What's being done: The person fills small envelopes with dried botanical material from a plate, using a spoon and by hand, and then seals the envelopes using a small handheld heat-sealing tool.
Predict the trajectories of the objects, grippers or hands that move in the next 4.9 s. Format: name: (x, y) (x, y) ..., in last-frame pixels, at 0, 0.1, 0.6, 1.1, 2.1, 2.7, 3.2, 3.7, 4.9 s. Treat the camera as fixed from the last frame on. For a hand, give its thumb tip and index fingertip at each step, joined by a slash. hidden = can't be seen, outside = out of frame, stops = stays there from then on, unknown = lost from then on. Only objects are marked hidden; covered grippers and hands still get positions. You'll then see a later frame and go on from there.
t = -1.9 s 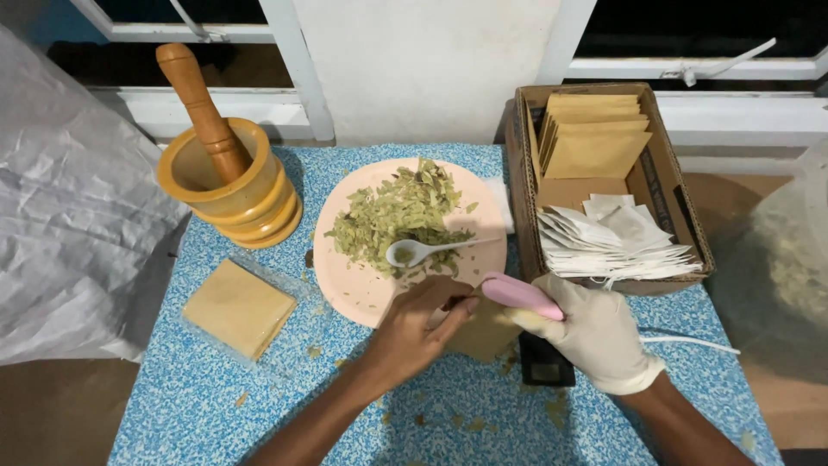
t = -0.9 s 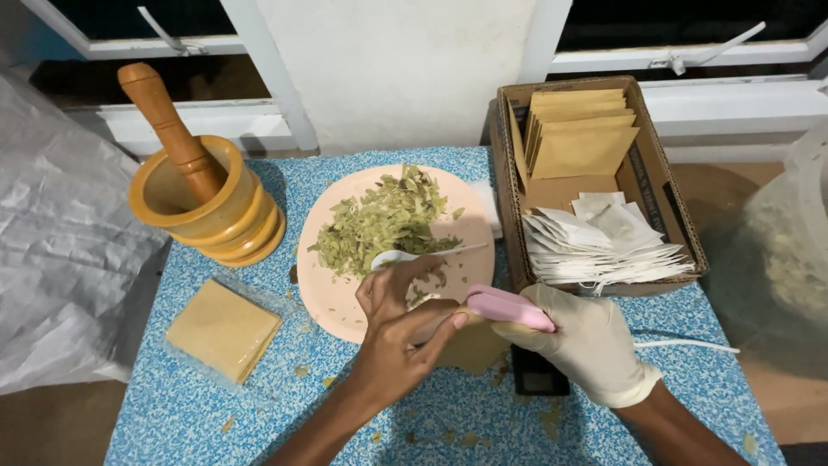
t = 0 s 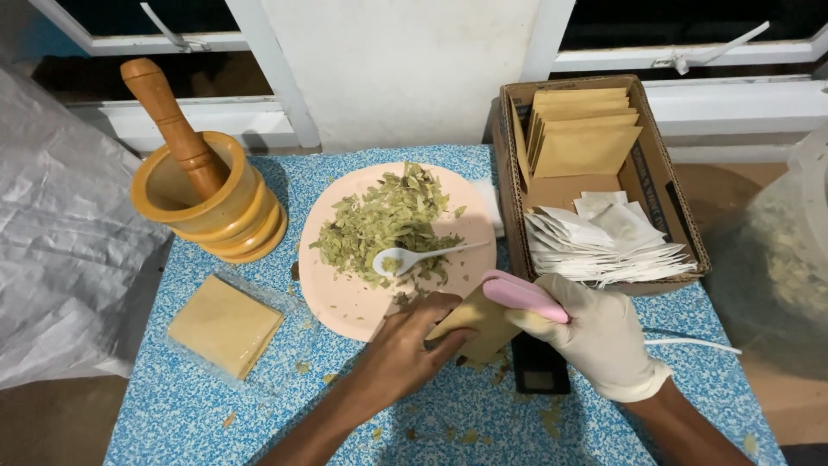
pink handheld heat sealer: (536, 299) (536, 299) (531, 303) (534, 299) (632, 371) (657, 381) stops
brown paper envelope: (477, 325) (478, 325) (482, 334) (489, 357) (488, 336) (521, 337) (673, 173) (630, 121) (620, 135)
left hand: (470, 337)/(462, 303) (470, 334)/(458, 299) (459, 319)/(469, 310) (461, 316)/(460, 307) (451, 306)/(452, 300) (466, 308)/(469, 295) (556, 177)/(557, 177) (588, 118)/(593, 131) (573, 138)/(583, 125)
right hand: (514, 318)/(553, 308) (514, 316)/(552, 308) (511, 323)/(546, 305) (513, 330)/(553, 307) (598, 386)/(639, 335) (493, 301)/(465, 234) (621, 177)/(603, 132) (626, 127)/(614, 111) (611, 149)/(612, 146)

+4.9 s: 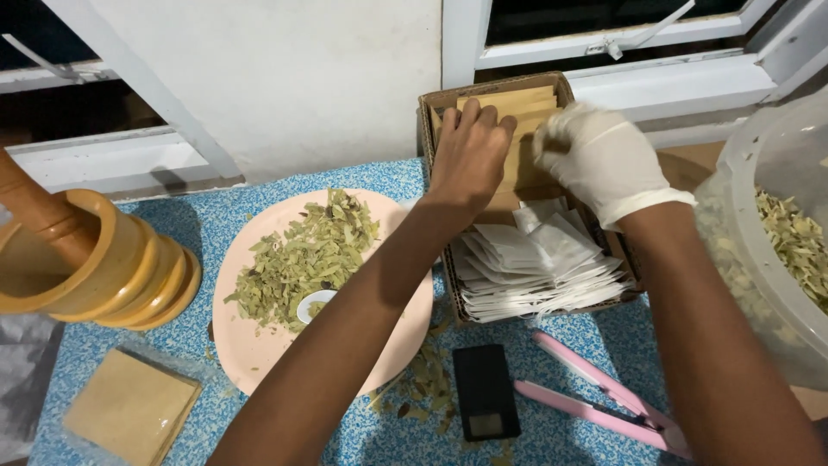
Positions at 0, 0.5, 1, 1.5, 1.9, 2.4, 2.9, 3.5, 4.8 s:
brown paper envelope: (523, 163) (537, 154) (518, 166) stops
white tea bag: hidden hidden hidden hidden (535, 200) (530, 195) (552, 194) (559, 188) (364, 377)
left hand: (500, 148)/(507, 134) (516, 160)/(529, 135) (528, 194)/(524, 208) (545, 214)/(537, 203) (522, 199)/(521, 196) (518, 185)/(516, 182) (507, 239)/(502, 233) (517, 247)/(511, 238) (343, 348)/(353, 339)
right hand: (539, 158)/(540, 154) (521, 210)/(528, 199) (540, 216)/(546, 201) (546, 220)/(549, 198) (549, 219)/(552, 191) (548, 204)/(553, 166) (566, 195)/(580, 144) (578, 184)/(587, 145) (358, 360)/(355, 347)

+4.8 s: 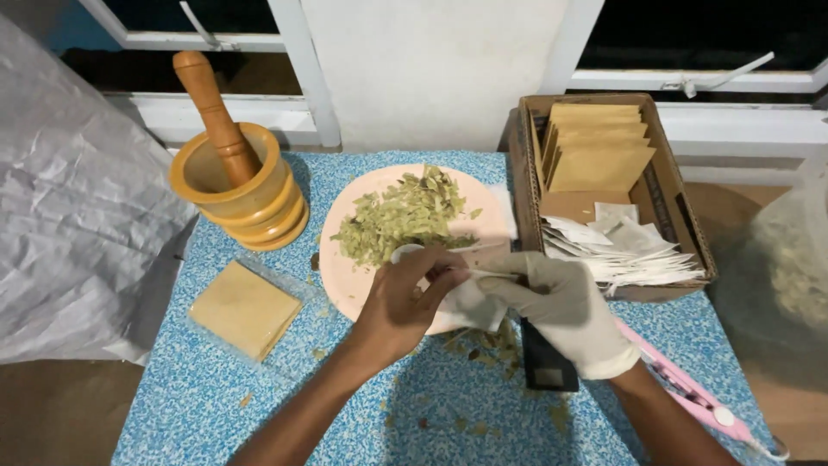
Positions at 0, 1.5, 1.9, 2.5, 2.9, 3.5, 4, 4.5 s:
white tea bag: (476, 299) (485, 304) (480, 308) (481, 309) (480, 308) (488, 314) stops
left hand: (463, 272)/(469, 268) (462, 300)/(470, 296) (462, 297)/(461, 287) (464, 300)/(462, 289) (462, 297)/(460, 288) (462, 298)/(467, 291) (467, 302)/(469, 297) (466, 302)/(471, 298)
right hand: (475, 284)/(471, 274) (488, 303)/(474, 288) (485, 314)/(473, 296) (488, 304)/(471, 287) (487, 310)/(474, 300) (493, 297)/(491, 301) (482, 316)/(477, 300) (489, 310)/(481, 295)

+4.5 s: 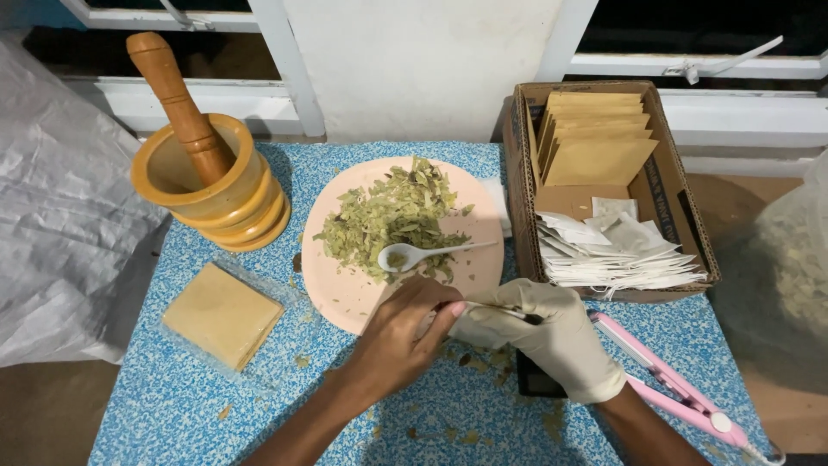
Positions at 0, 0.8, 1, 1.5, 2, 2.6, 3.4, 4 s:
white tea bag: (483, 322) (487, 314) (490, 317) (482, 322) (485, 317) (494, 306) (478, 312) (474, 318)
left hand: (454, 307)/(459, 302) (446, 299)/(447, 289) (434, 306)/(446, 268) (458, 309)/(459, 307) (455, 313)/(455, 297) (441, 303)/(450, 294) (454, 310)/(458, 287) (452, 304)/(456, 297)
right hand: (477, 316)/(469, 300) (477, 308)/(478, 300) (479, 307)/(481, 299) (471, 319)/(469, 311) (477, 308)/(475, 300) (496, 298)/(493, 286) (481, 309)/(475, 292) (482, 308)/(483, 301)

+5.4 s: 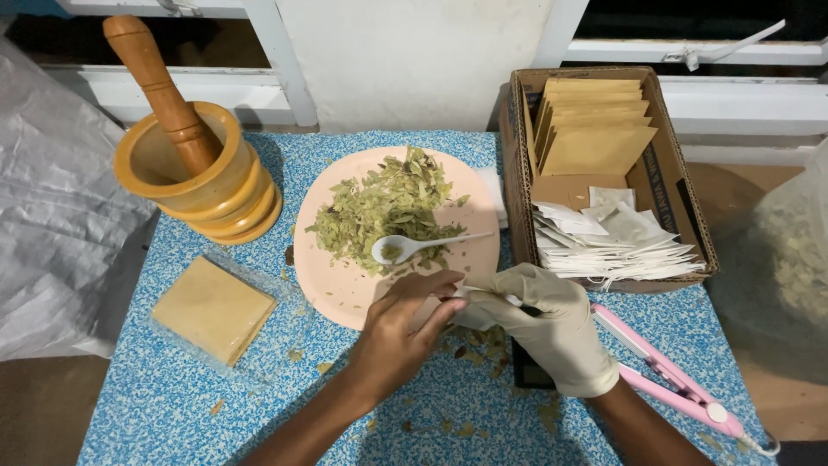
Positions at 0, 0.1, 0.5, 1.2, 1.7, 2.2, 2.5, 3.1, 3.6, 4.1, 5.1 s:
left hand: (457, 310)/(454, 312) (457, 309)/(459, 281) (464, 312)/(463, 293) (463, 310)/(456, 303) (459, 309)/(458, 293) (460, 307)/(456, 300) (459, 305)/(456, 299) (458, 306)/(458, 302) (452, 301)/(452, 292) (452, 296)/(450, 288) (453, 290)/(449, 283)
right hand: (474, 303)/(472, 282) (472, 306)/(470, 282) (474, 303)/(480, 296) (471, 308)/(475, 288) (476, 304)/(476, 285) (479, 301)/(478, 287) (477, 304)/(475, 289) (479, 301)/(476, 287) (484, 296)/(485, 288) (481, 296)/(485, 278) (481, 292)/(493, 259)

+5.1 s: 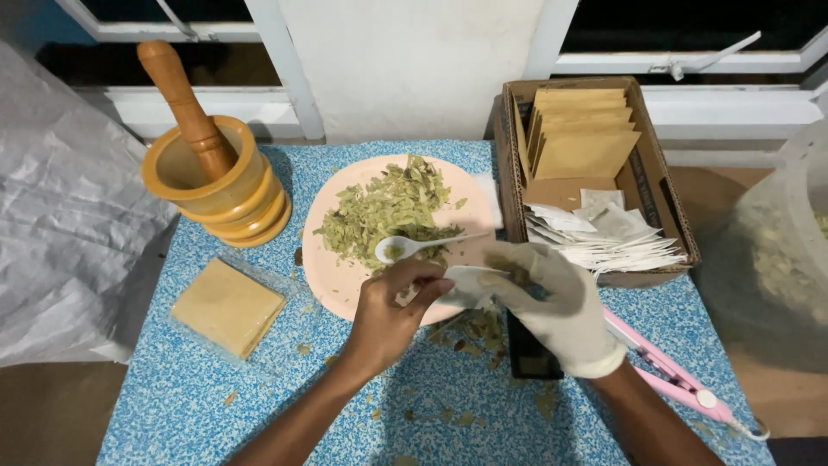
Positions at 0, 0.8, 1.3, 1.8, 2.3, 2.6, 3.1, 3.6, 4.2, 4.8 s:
pink handheld heat sealer: (660, 364) (631, 358) (616, 359) (527, 266) (501, 293) stops
white tea bag: (468, 286) (471, 285) (468, 282) (450, 270) (457, 285) (467, 290) (463, 311) stops
left hand: (449, 282)/(445, 276) (445, 287)/(446, 274) (442, 284)/(445, 273) (426, 273)/(427, 262) (440, 291)/(441, 277) (440, 299)/(449, 284) (447, 302)/(454, 284) stops
right hand: (474, 282)/(485, 251) (604, 377)/(630, 311) (598, 380)/(612, 322) (512, 289)/(531, 235) (473, 315)/(492, 257) (471, 319)/(476, 258) (473, 315)/(476, 281) (472, 315)/(499, 294) (481, 303)/(458, 277) (480, 309)/(467, 274)

